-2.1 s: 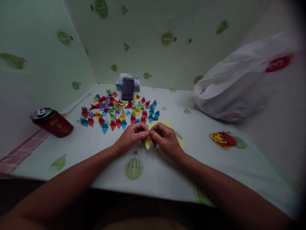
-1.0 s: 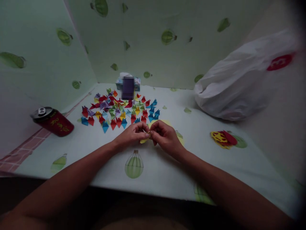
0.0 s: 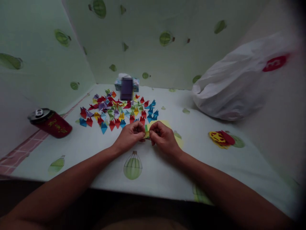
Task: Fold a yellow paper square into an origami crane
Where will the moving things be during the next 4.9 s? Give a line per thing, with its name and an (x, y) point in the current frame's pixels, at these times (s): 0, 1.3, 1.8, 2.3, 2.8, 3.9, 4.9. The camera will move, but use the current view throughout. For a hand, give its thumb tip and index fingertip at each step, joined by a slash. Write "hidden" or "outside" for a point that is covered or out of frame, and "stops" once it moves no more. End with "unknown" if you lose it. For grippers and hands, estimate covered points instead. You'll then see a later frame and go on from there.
folded yellow origami paper: (147, 135) (143, 139) (145, 136) (146, 137) (146, 139) (145, 143) (147, 128)
left hand: (148, 134)/(144, 132) (149, 135)/(145, 134) (149, 131)/(144, 131) (149, 132)/(145, 132) (150, 133)/(146, 132) (150, 138)/(147, 138) (149, 129)/(148, 125)
right hand: (151, 132)/(151, 133) (149, 133)/(150, 134) (149, 129)/(151, 130) (148, 131)/(151, 133) (148, 131)/(151, 135) (147, 135)/(151, 139) (152, 127)/(155, 133)

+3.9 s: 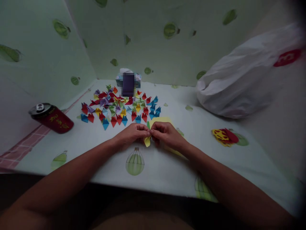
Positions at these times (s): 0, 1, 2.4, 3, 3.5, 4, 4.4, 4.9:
folded yellow origami paper: (148, 139) (149, 124) (148, 127) (148, 130) stops
left hand: (152, 134)/(149, 134) (152, 126)/(151, 121) (154, 131)/(148, 128) (152, 128)/(149, 134) (154, 132)/(149, 129) (151, 126)/(150, 129) (153, 129)/(151, 129) (152, 129)/(150, 129)
right hand: (149, 132)/(153, 136) (155, 124)/(157, 130) (149, 127)/(153, 128) (150, 126)/(152, 128) (150, 126)/(152, 127) stops

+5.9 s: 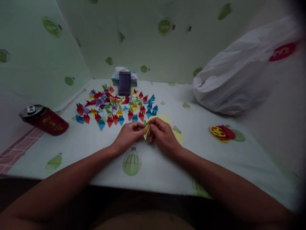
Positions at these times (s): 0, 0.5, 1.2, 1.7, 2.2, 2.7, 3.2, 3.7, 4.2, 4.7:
folded yellow origami paper: (146, 132) (145, 132) (145, 133) (144, 134) (143, 134) (144, 136) (143, 137) stops
right hand: (149, 126)/(148, 126) (147, 126)/(149, 126) (145, 127)/(150, 127) (146, 128)/(150, 128) (146, 130)/(149, 128) stops

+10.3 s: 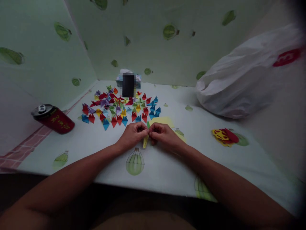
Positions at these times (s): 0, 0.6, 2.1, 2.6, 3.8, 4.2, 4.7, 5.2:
folded yellow origami paper: (145, 140) (152, 129) (147, 125) (149, 132) (150, 130) stops
left hand: (149, 130)/(146, 133) (154, 130)/(150, 124) (147, 126)/(147, 122) (148, 131)/(150, 128) stops
right hand: (149, 134)/(150, 134) (153, 125)/(156, 127) (150, 130)/(153, 134) (148, 129)/(153, 130) (152, 127)/(154, 129) stops

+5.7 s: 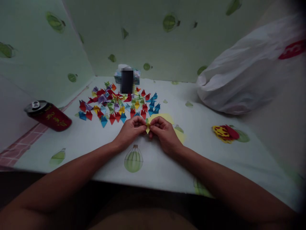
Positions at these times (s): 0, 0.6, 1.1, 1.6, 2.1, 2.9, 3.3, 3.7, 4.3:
right hand: (149, 127)/(153, 126) (150, 128)/(151, 126) (148, 125)/(151, 128) (152, 123)/(154, 125) (147, 125)/(152, 126) (149, 124)/(154, 123) (148, 126)/(152, 129) (148, 128)/(150, 132) (150, 125)/(154, 125)

